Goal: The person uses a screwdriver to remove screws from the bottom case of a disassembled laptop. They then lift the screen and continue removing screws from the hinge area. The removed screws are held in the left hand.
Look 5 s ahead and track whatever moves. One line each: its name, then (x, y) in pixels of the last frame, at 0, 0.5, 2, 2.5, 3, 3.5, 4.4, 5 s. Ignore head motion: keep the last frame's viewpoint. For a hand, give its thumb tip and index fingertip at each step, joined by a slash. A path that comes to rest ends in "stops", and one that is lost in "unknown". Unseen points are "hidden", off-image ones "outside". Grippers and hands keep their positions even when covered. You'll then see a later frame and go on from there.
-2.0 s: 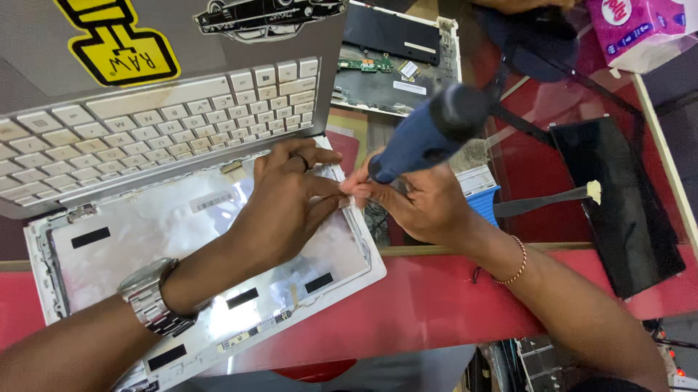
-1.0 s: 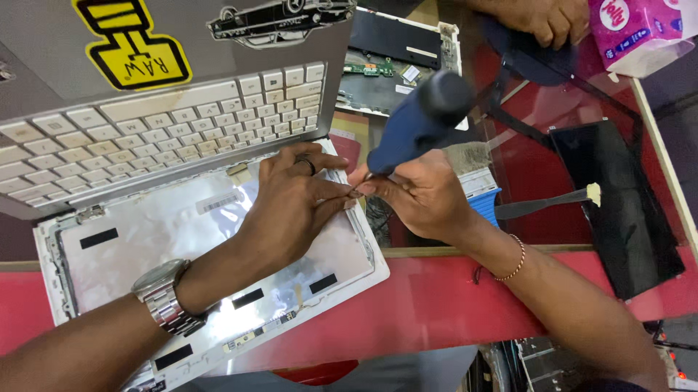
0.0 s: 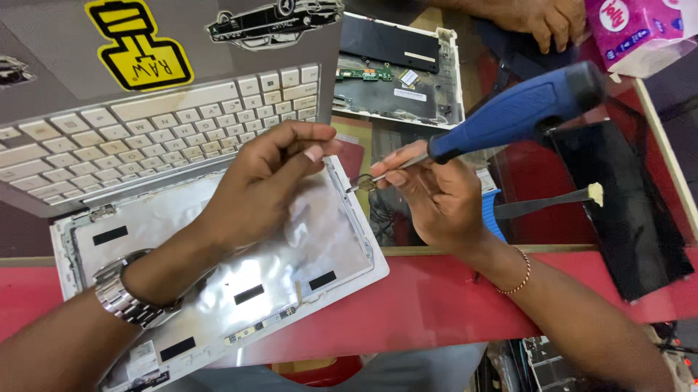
blue-handled screwdriver: (480, 130) (462, 175) (529, 165) (494, 169) (474, 151) (469, 148) (467, 160) (481, 194)
left hand: (318, 151)/(336, 137) (297, 141)/(335, 138) (348, 225)/(360, 211) (344, 265)/(357, 250) (351, 267)/(365, 246) (354, 257)/(366, 243) stops
right hand: (395, 172)/(389, 165) (379, 213)/(377, 202) (429, 197)/(440, 186) (416, 220)/(418, 210) (410, 208)/(408, 208) (408, 204)/(413, 195) (407, 212)/(404, 210) (403, 229)/(417, 217)

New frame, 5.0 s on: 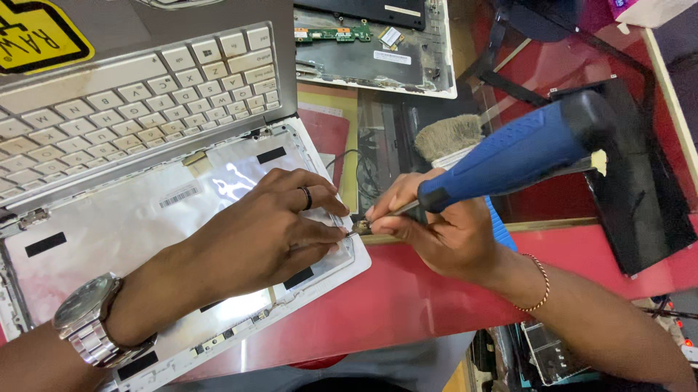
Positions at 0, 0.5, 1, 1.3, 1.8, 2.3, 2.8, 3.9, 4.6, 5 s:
blue-handled screwdriver: (474, 176) (462, 169) (456, 162) (459, 178) (476, 153) (509, 164) (509, 174) (486, 183) (484, 181) (481, 179)
right hand: (384, 222)/(399, 206) (381, 228)/(368, 209) (379, 230)/(369, 197) (381, 231)/(375, 215) (389, 214)/(393, 197) (400, 221)/(410, 206) (401, 223)/(410, 210) (387, 230)/(391, 220) (387, 230)/(388, 217) (386, 229)/(384, 216)

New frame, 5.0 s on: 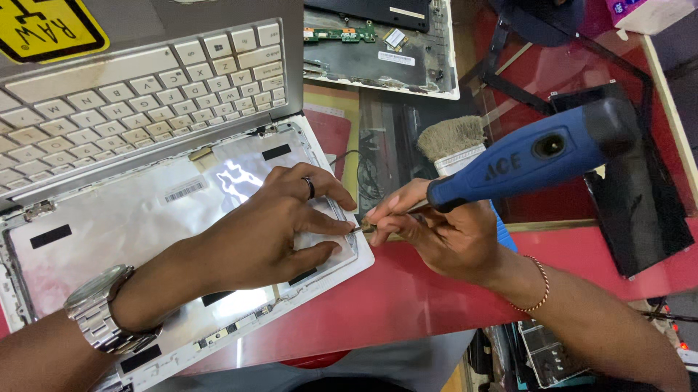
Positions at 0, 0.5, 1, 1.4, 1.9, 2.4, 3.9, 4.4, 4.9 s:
blue-handled screwdriver: (485, 177) (481, 171) (478, 213) (502, 166) (522, 165) (526, 184) (499, 199) (497, 206) (486, 221)
left hand: (337, 252)/(357, 240) (334, 252)/(357, 240) (333, 249)/(358, 241) (340, 247)/(360, 240) (350, 252)/(351, 239) (345, 239)/(352, 233) (330, 246)/(359, 239) (332, 247)/(358, 240) (334, 251)/(359, 241)
right hand: (391, 225)/(390, 213) (392, 222)/(390, 211) (374, 248)/(387, 227) (397, 219)/(409, 206) (409, 210)/(429, 196) (408, 222)/(427, 205) (392, 234)/(408, 214) (393, 235)/(407, 217) (381, 245)/(394, 229)

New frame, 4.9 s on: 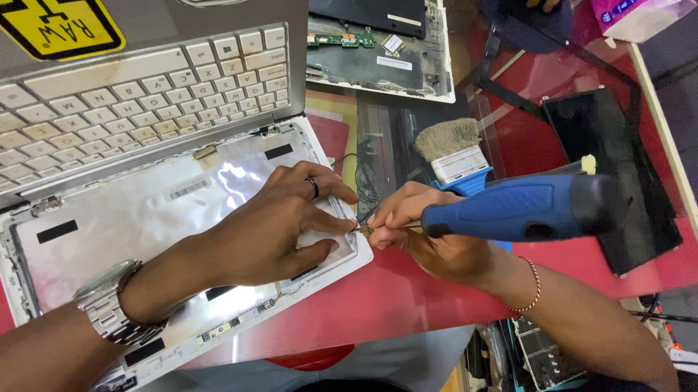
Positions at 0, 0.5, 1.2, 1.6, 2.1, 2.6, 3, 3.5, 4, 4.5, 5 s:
blue-handled screwdriver: (480, 215) (476, 190) (496, 162) (503, 171) (491, 195) (486, 187) (486, 186) (486, 187) (487, 190) (478, 203) (465, 204)
left hand: (334, 247)/(358, 238) (332, 245)/(360, 240) (340, 237)/(354, 232) (343, 236)/(350, 234) (333, 240)/(360, 232) (335, 248)/(360, 234) stops
right hand: (380, 239)/(392, 224) (385, 236)/(382, 213) (402, 207)/(402, 198) (403, 214)/(408, 206) (395, 226)/(394, 215) (394, 223)/(393, 212) (392, 221)/(389, 212) (396, 224)/(395, 214) (395, 225)/(393, 214) (393, 229)/(384, 215) (369, 234)/(388, 216)

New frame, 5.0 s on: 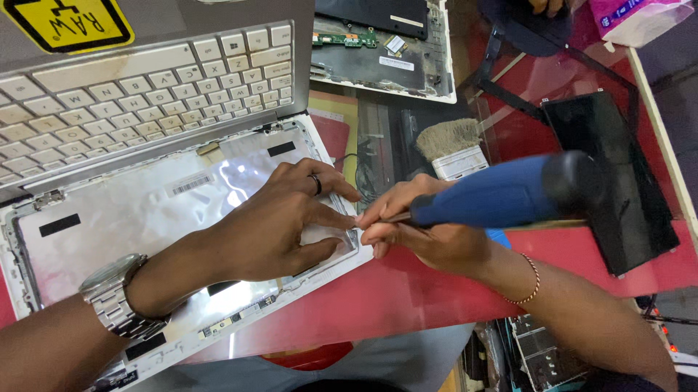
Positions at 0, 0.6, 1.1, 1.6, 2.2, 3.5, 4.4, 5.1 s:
blue-handled screwdriver: (467, 201) (455, 195) (451, 167) (455, 185) (454, 197) (446, 199) (452, 186) (546, 125)
left hand: (337, 244)/(363, 236) (342, 249)/(364, 230) (341, 248)/(361, 233) (344, 251)/(362, 230) (343, 252)/(361, 240) (341, 251)/(361, 237) (326, 243)/(342, 236) (332, 176)/(346, 181)
right hand: (371, 231)/(391, 213) (377, 229)/(388, 210) (385, 217)/(380, 202) (370, 245)/(375, 206) (383, 224)/(355, 218) (376, 227)/(355, 225) (380, 220)/(368, 222) (444, 153)/(433, 150)

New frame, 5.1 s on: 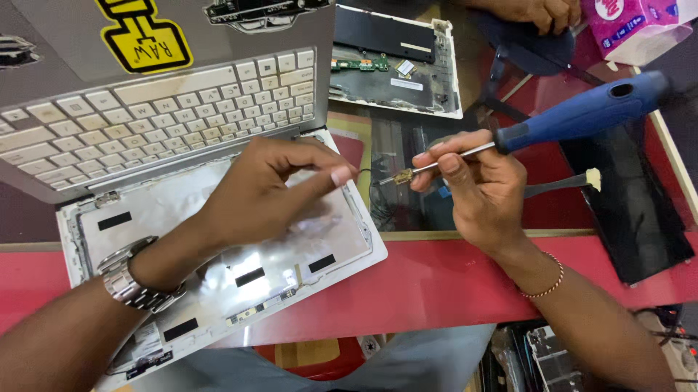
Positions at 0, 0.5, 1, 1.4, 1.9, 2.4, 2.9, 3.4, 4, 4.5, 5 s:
blue-handled screwdriver: (534, 131) (525, 134) (524, 135) (517, 139) (528, 163) (474, 213) (460, 216) (451, 220) (459, 228) (386, 238) (354, 318)
open silver laptop with stickers: (197, 160) (197, 160) (197, 160) (197, 160) (209, 160) (211, 166) (200, 161) stops
tiny black screw: hidden hidden (167, 256) (167, 256) (167, 256) (167, 256) (167, 256) hidden hidden hidden (252, 213)
left hand: (347, 173)/(359, 180) (27, 39)/(121, 172) (55, 103)/(56, 178) outside (38, 164)/(19, 168) (48, 178)/(37, 175) outside (155, 264)/(165, 253) (65, 216)/(76, 218) (173, 201)/(189, 198) (197, 194)/(217, 207)
right hand: (446, 157)/(437, 156) (444, 154)/(436, 157) (444, 157)/(434, 157) (446, 164)/(426, 161) (449, 178)/(429, 174) (394, 210)/(383, 201) (385, 210)/(380, 205) (377, 211)/(370, 207) (374, 215)/(367, 206) (292, 210)/(297, 189) (273, 271)/(278, 257)

